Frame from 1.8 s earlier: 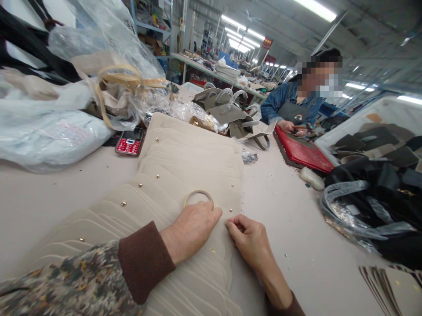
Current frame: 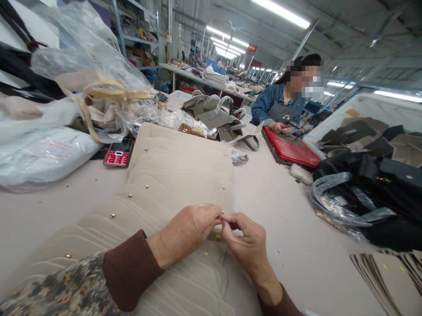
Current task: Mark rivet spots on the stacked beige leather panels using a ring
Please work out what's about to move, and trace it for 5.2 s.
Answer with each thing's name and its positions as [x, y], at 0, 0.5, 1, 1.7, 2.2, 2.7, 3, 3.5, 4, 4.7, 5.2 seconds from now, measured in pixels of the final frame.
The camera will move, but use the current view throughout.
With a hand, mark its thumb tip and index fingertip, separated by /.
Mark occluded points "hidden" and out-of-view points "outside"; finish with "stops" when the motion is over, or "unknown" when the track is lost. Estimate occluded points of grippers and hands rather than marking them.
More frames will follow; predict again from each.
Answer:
thin yellow tape ring: [206, 221] [195, 204] [196, 204] [199, 203] [204, 206] [202, 207] [201, 202] [195, 201] [193, 203] [188, 198] [188, 198]
left hand: [217, 220]/[217, 226] [206, 213]/[209, 218] [205, 217]/[209, 220] [208, 213]/[212, 217] [218, 218]/[226, 204] [215, 215]/[215, 220] [212, 212]/[213, 216] [204, 213]/[208, 216] [203, 213]/[207, 217] [198, 205]/[201, 210] [198, 207]/[202, 211]
right hand: [226, 222]/[220, 225] [225, 211]/[225, 217] [223, 211]/[222, 215] [224, 213]/[222, 220] [227, 216]/[221, 211] [224, 217]/[218, 218] [227, 198]/[227, 202] [223, 194]/[222, 194] [223, 196]/[222, 201] [219, 224]/[216, 229] [220, 225]/[221, 226]

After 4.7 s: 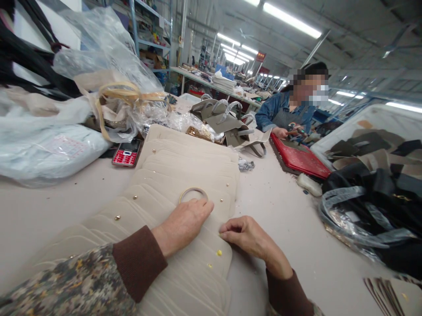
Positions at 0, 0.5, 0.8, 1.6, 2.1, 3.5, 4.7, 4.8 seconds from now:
thin yellow tape ring: [193, 203] [193, 203] [192, 204] [192, 204] [192, 207] [203, 213] [192, 209] [191, 210]
left hand: [203, 211]/[206, 217] [202, 213]/[206, 218] [202, 214]/[206, 218] [202, 213]/[206, 217] [203, 217]/[205, 222] [212, 222]/[213, 228] [202, 220]/[206, 225] [201, 219]/[206, 224]
right hand: [224, 233]/[220, 238] [225, 234]/[225, 236] [224, 233]/[220, 235] [224, 235]/[219, 239] [224, 243]/[223, 253] [225, 218]/[228, 226] [220, 227]/[216, 230] [220, 227]/[217, 232]

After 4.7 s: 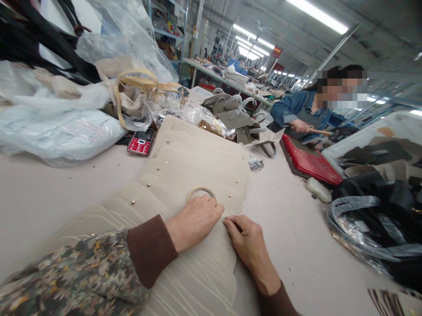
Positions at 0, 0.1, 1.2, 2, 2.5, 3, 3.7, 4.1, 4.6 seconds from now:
thin yellow tape ring: [202, 202] [201, 202] [212, 205] [203, 201] [200, 202] [211, 202] [213, 203] [206, 196] [206, 197]
left hand: [211, 213]/[214, 218] [210, 212]/[214, 217] [223, 216]/[222, 222] [212, 214]/[215, 217] [211, 213]/[214, 217] [221, 212]/[227, 212] [226, 211]/[226, 216] [218, 206]/[219, 210] [215, 209]/[217, 214]
right hand: [228, 221]/[223, 224] [228, 222]/[224, 226] [232, 217]/[229, 219] [230, 207]/[228, 214] [232, 212]/[227, 212] [231, 217]/[227, 220] [235, 214]/[229, 214] [238, 205]/[237, 209] [235, 205]/[232, 207]

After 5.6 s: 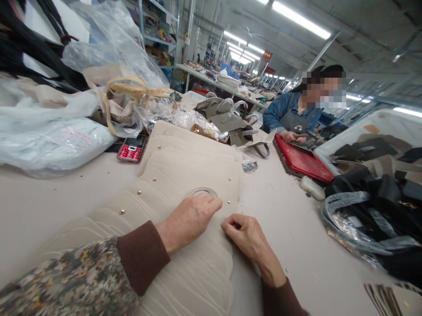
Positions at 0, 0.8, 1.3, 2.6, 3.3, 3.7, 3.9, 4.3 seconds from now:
thin yellow tape ring: [203, 200] [207, 206] [210, 205] [197, 204] [197, 196] [191, 195] stops
fanned stack of beige leather panels: [173, 218] [173, 218] [173, 218] [173, 218] [173, 218] [169, 203] [169, 206] [169, 208]
left hand: [211, 210]/[214, 214] [218, 217]/[223, 212] [220, 214]/[220, 220] [208, 212]/[211, 217] [202, 208]/[208, 212] [199, 212]/[206, 211] [196, 211]/[206, 212] [194, 209]/[203, 210]
right hand: [227, 224]/[229, 234] [229, 217]/[222, 220] [232, 206]/[231, 213] [228, 211]/[224, 215] [229, 197]/[224, 200] [202, 139]/[209, 133] [197, 148]/[204, 145] [196, 159]/[204, 150]

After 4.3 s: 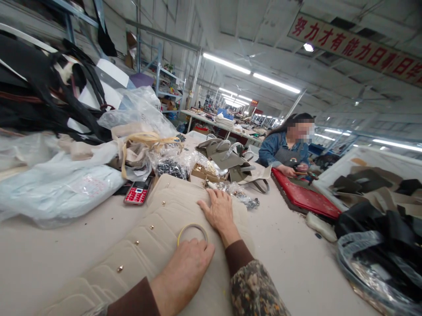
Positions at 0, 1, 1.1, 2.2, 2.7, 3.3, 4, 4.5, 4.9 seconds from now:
thin yellow tape ring: [193, 240] [197, 255] [199, 258] [210, 261] [215, 270] [214, 268] [218, 273] [209, 270] [207, 272]
fanned stack of beige leather panels: [170, 260] [166, 296] stops
left hand: [198, 261]/[208, 261] [207, 275]/[211, 283] [209, 277]/[211, 285] [219, 284]/[225, 284] [229, 289]/[243, 268] [226, 292]/[231, 289] [233, 292]/[233, 305] [219, 295]/[223, 303] [219, 297]/[223, 304]
right hand: [199, 200]/[207, 189] [265, 277]/[262, 258] [265, 281]/[261, 261] [250, 287]/[244, 278] [253, 284]/[246, 278] [242, 293]/[236, 302] [238, 278]/[239, 287] [237, 295]/[237, 303] [235, 295]/[231, 302]

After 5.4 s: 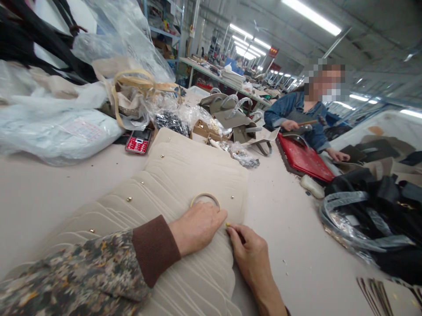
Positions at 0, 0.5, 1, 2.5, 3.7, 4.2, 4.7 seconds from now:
thin yellow tape ring: [205, 208] [206, 207] [215, 206] [206, 204] [208, 198] [208, 198] [209, 204]
left hand: [214, 222]/[218, 226] [219, 222]/[220, 225] [224, 223]/[238, 207] [213, 220]/[216, 225] [212, 212]/[217, 217] [215, 214]/[220, 215] [213, 219]/[221, 220]
right hand: [232, 229]/[228, 231] [226, 230]/[231, 253] [237, 223]/[232, 216] [233, 217]/[234, 214] [238, 212]/[233, 210] [228, 233]/[223, 236] [229, 233]/[223, 241]

